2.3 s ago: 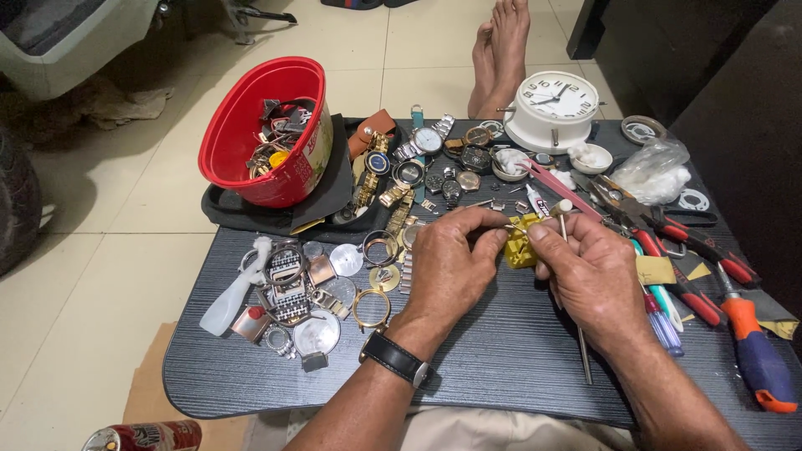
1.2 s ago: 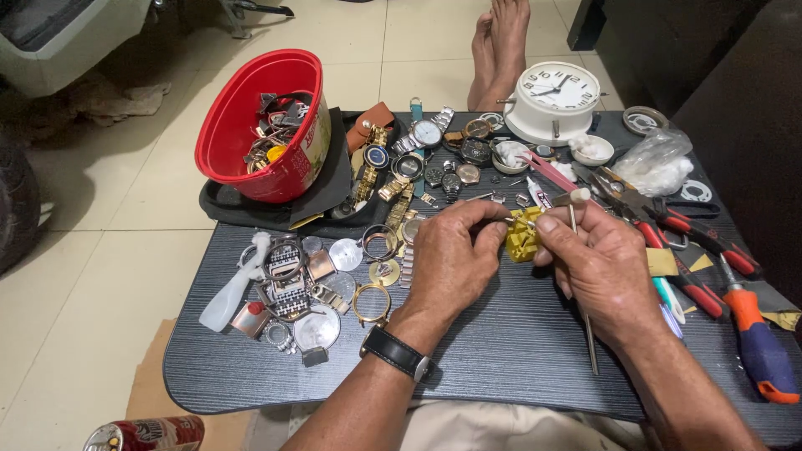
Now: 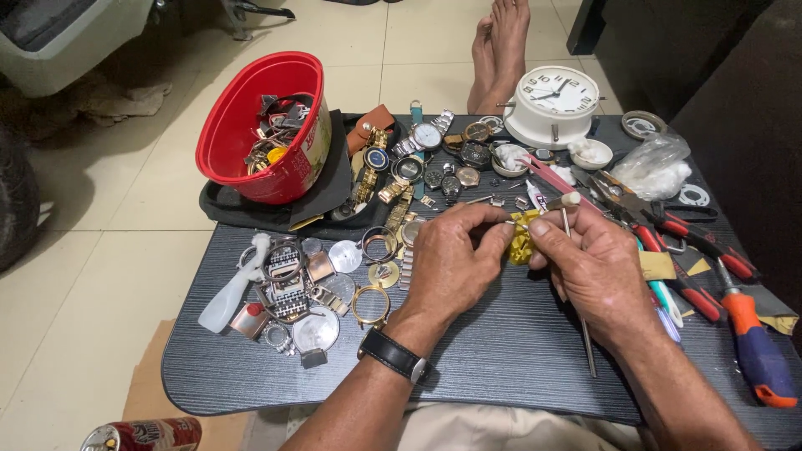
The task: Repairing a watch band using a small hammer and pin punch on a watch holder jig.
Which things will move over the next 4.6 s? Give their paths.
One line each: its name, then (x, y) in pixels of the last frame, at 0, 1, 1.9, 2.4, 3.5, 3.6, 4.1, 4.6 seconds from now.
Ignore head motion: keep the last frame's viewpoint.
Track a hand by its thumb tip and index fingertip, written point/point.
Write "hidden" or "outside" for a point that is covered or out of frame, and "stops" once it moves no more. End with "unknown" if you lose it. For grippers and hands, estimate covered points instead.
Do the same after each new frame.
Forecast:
left hand: (503, 232)/(510, 222) (508, 229)/(518, 228) (512, 237)/(516, 230) (509, 231)/(511, 225) (507, 231)/(514, 221) (508, 229)/(514, 219) (502, 213)/(504, 207) (506, 222)/(512, 217)
right hand: (537, 223)/(536, 227) (542, 230)/(530, 226) (539, 231)/(527, 218) (545, 227)/(537, 212) (529, 230)/(526, 230) (527, 230)/(523, 218) (526, 231)/(521, 212) (524, 235)/(511, 219)

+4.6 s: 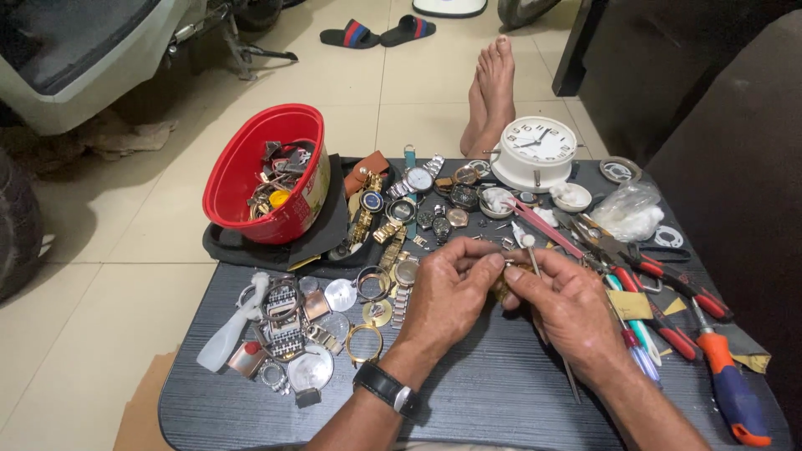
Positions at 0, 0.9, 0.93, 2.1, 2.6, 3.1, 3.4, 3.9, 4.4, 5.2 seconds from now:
right hand: (514, 277)/(502, 260) (511, 271)/(504, 254) (512, 271)/(505, 256) (523, 269)/(515, 273) (516, 271)/(511, 281) (516, 271)/(511, 282) (513, 273)/(508, 281) stops

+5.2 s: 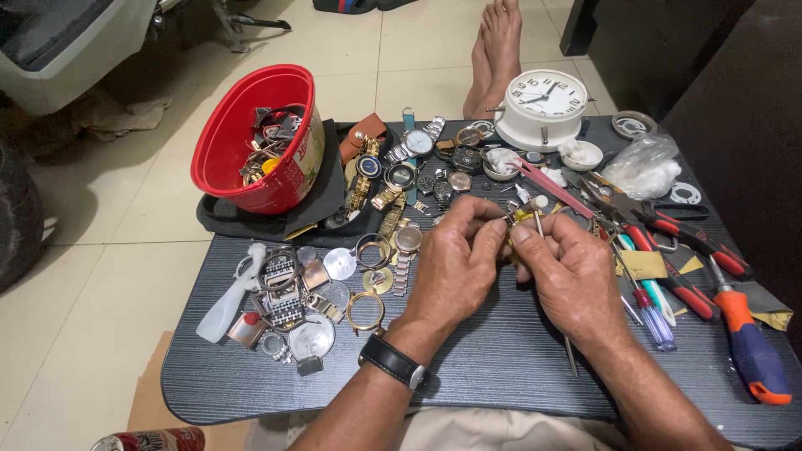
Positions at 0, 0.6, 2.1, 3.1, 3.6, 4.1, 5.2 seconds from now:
small metal watch band link piece: (508, 218) (508, 220) (501, 217) (508, 221) (512, 223) (515, 225) (523, 225)
right hand: (517, 231)/(511, 238) (521, 232)/(517, 238) (526, 230)/(524, 239) (520, 237)/(521, 245) (530, 229)/(529, 239) (523, 228)/(520, 233) (539, 225)/(533, 239)

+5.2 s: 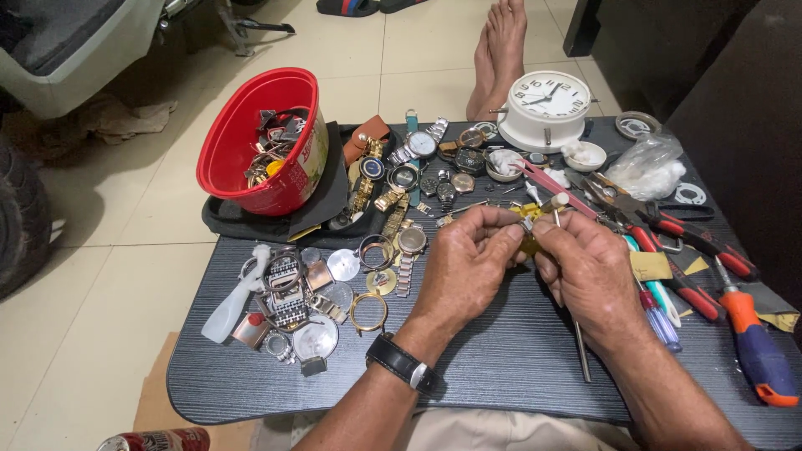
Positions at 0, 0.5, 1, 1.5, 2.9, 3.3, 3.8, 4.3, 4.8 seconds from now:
small hammer with thin metal handle: (570, 282) (567, 281) (583, 275) (591, 290) (584, 292) (570, 292) stops
small metal watch band link piece: (526, 225) (525, 226) (514, 222) (510, 217) hidden hidden hidden hidden hidden
left hand: (514, 230)/(516, 220) (519, 232)/(517, 224) (510, 229)/(510, 220) (507, 227)/(506, 219) (510, 235)/(510, 231) stops
right hand: (543, 225)/(537, 239) (540, 227)/(532, 236) (560, 230)/(569, 217) (570, 245)/(567, 235) (556, 253)/(559, 247) (557, 263)/(561, 247) (618, 259)/(628, 277) (610, 282)/(624, 296) (608, 279)/(619, 300)

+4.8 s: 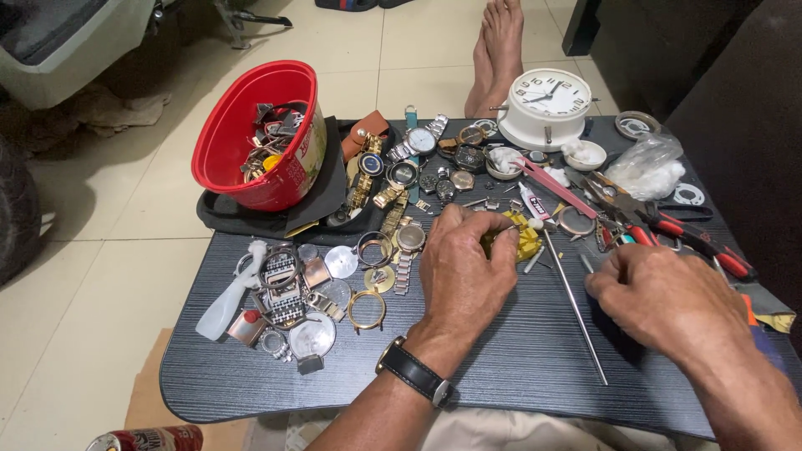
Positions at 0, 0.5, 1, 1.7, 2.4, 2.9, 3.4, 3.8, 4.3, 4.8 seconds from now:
thin steel pin punch: (588, 264) (533, 229) (528, 237) (531, 239) (533, 240) (527, 242) (537, 231) (530, 236) (527, 238) (524, 239)
right hand: (608, 280)/(618, 300) (546, 253)/(549, 261) (543, 256)/(548, 265) (550, 253)/(546, 265) (552, 257)/(545, 266) (545, 258)/(541, 271) (554, 251)/(545, 255) (545, 254)/(539, 258) (544, 256)/(535, 258) (541, 257)/(531, 258)

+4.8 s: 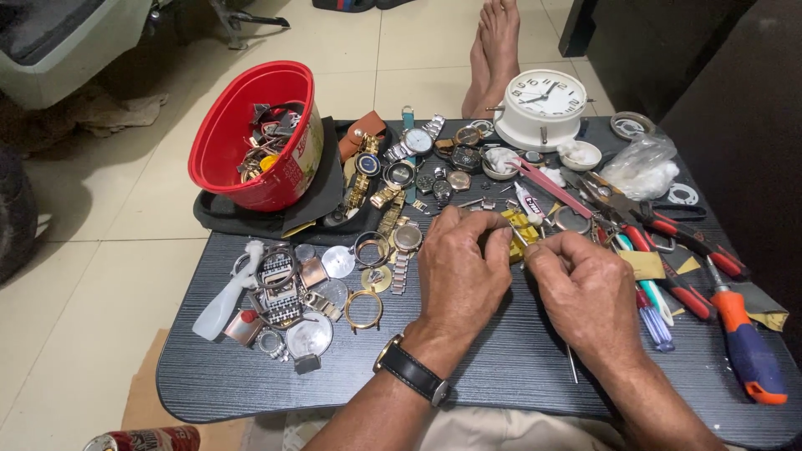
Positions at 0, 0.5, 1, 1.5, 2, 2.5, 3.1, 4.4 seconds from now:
left hand: (502, 235)/(505, 230) (502, 236)/(503, 231) (500, 235)/(502, 232) (494, 232)/(496, 228) (498, 232)/(500, 227) (494, 229)/(498, 228) (480, 220)/(484, 222) (484, 225)/(487, 231)

